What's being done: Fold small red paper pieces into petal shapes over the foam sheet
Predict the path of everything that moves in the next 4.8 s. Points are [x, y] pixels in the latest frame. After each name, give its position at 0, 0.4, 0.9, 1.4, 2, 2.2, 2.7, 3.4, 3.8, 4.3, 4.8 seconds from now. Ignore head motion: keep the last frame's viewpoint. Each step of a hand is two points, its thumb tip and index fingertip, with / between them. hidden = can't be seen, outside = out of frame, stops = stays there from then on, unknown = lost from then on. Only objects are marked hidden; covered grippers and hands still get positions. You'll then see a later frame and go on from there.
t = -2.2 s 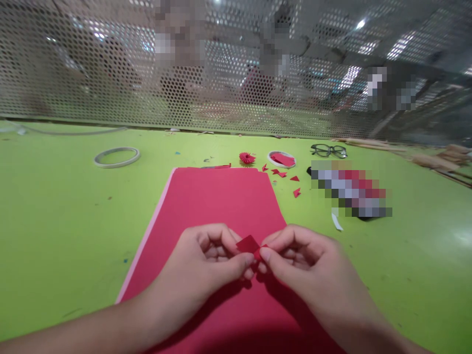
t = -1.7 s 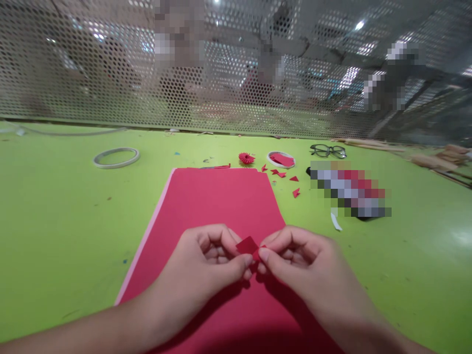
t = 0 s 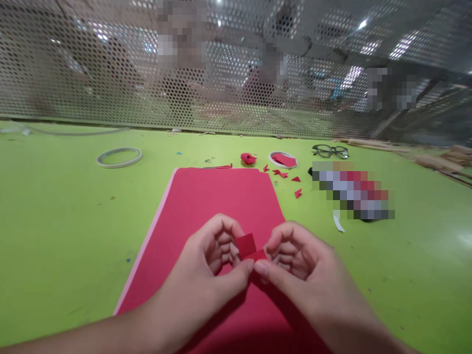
small red folded paper piece: [249, 248] [251, 245] [260, 259] [255, 276] [246, 272] [243, 273] [257, 280] [260, 264] [258, 257] stops
left hand: [259, 264]/[245, 246] [256, 261]/[248, 264] [257, 256]/[253, 276] [251, 266]/[247, 289] [243, 251]/[246, 278] [245, 244]/[239, 275] [253, 261]/[251, 292] [258, 256]/[249, 279] [262, 262]/[249, 284] [261, 266]/[248, 288] [262, 271]/[255, 291]
right hand: [251, 263]/[268, 258] [246, 259]/[257, 241] [262, 255]/[259, 262] [268, 257]/[262, 282] [268, 266]/[251, 285] [261, 263]/[242, 271] [252, 275]/[253, 277] [260, 268]/[256, 268] [255, 263]/[263, 264] [258, 264]/[269, 275] [251, 278]/[269, 280]

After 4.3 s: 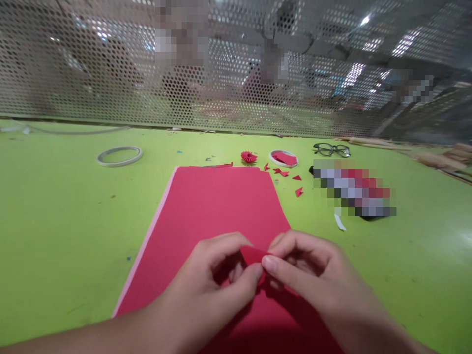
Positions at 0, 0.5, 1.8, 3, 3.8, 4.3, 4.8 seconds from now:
small red folded paper piece: [254, 258] [256, 255] [256, 263] [257, 266] [258, 271] [264, 259] [257, 258]
left hand: [262, 265]/[249, 287] [262, 269]/[256, 290] [256, 256]/[249, 288] [258, 262]/[257, 292] [262, 271]/[258, 299] [264, 270]/[259, 285] [273, 273]/[267, 292]
right hand: [258, 262]/[270, 274] [251, 276]/[269, 278] [255, 263]/[261, 272] [258, 262]/[261, 269] [261, 271]/[268, 284] [259, 252]/[270, 268] [252, 261]/[264, 272]

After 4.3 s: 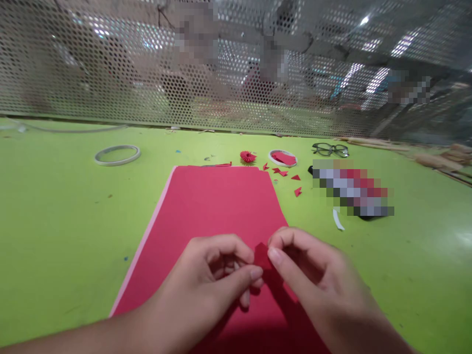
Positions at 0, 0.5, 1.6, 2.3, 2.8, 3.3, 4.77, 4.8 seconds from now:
small red folded paper piece: [263, 259] [255, 258] [253, 262] [265, 258] [260, 256] [266, 254] [264, 262] [265, 266]
left hand: [263, 270]/[258, 285] [272, 273]/[266, 292] [261, 273]/[246, 296] [272, 279]/[259, 287] [261, 264]/[250, 280] [262, 257]/[256, 281] [268, 270]/[248, 297] [271, 272]/[252, 295]
right hand: [257, 252]/[268, 268] [250, 261]/[263, 272] [258, 256]/[260, 268] [266, 251]/[271, 262] [258, 250]/[259, 260] [261, 255]/[269, 265] [269, 257]/[275, 279] [272, 254]/[277, 279]

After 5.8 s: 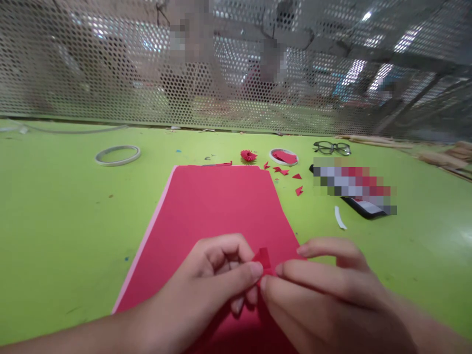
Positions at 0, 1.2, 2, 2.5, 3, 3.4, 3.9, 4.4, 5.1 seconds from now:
small red folded paper piece: [263, 264] [259, 253] [260, 254] [262, 255] [263, 258] [261, 260] [262, 257] [262, 262] [262, 258]
left hand: [277, 261]/[256, 279] [279, 267]/[253, 281] [289, 279]/[257, 283] [290, 284]/[257, 284] [294, 285]/[256, 283] [276, 278]/[255, 285] [277, 274]/[255, 285] [285, 291]/[251, 289] [281, 276]/[256, 282]
right hand: [271, 296]/[259, 316] [267, 261]/[266, 279] [272, 267]/[267, 274] [274, 277]/[271, 280] [275, 277]/[272, 283] [269, 279]/[275, 269] [264, 279]/[279, 258] [265, 289]/[284, 264] [257, 287]/[274, 254]

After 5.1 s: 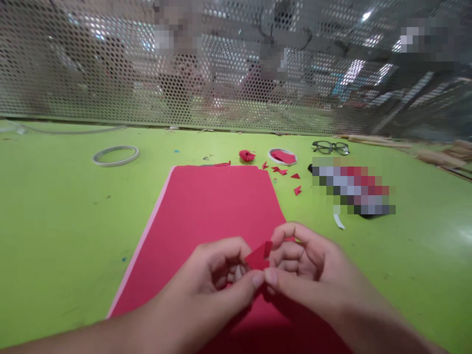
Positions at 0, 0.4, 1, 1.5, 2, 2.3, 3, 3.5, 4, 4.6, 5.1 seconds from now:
small red folded paper piece: [259, 258] [259, 260] [262, 281] [259, 286] [253, 289] [259, 287] [262, 295] [254, 266] [257, 275] [255, 275] [253, 277]
left hand: [278, 276]/[253, 282] [268, 276]/[257, 293] [262, 269]/[256, 296] [256, 268]/[243, 309] [252, 263]/[238, 299] [247, 263]/[232, 299] [255, 272]/[239, 308] [242, 252]/[247, 289] [256, 273]/[262, 304] [285, 283]/[278, 303] [274, 275]/[262, 293]
right hand: [254, 288]/[271, 254] [253, 273]/[259, 261] [264, 264]/[267, 277] [268, 270]/[252, 295] [298, 267]/[266, 314] [269, 266]/[266, 290] [265, 284]/[271, 292] [256, 286]/[265, 275] [267, 279]/[264, 282] [281, 271]/[266, 299] [273, 276]/[256, 299]

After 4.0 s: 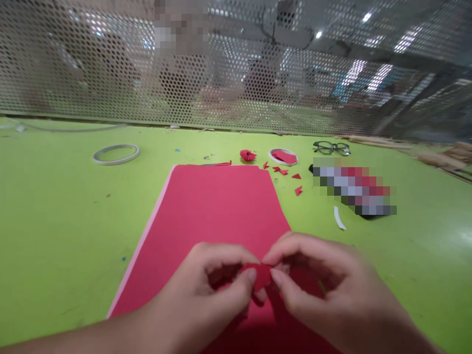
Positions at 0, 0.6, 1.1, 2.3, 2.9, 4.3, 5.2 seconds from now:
small red folded paper piece: [259, 275] [257, 276] [255, 278] [262, 274] [267, 290] [256, 268] [252, 263]
left hand: [257, 274]/[263, 305] [288, 284]/[280, 304] [277, 276]/[264, 294] [286, 276]/[282, 296] [292, 306]/[287, 317] [290, 298]/[268, 302] [285, 289]/[257, 288]
right hand: [269, 279]/[266, 283] [283, 272]/[268, 300] [275, 276]/[258, 300] [262, 284]/[271, 275] [273, 254]/[278, 277] [262, 262]/[272, 283] [267, 266]/[272, 289]

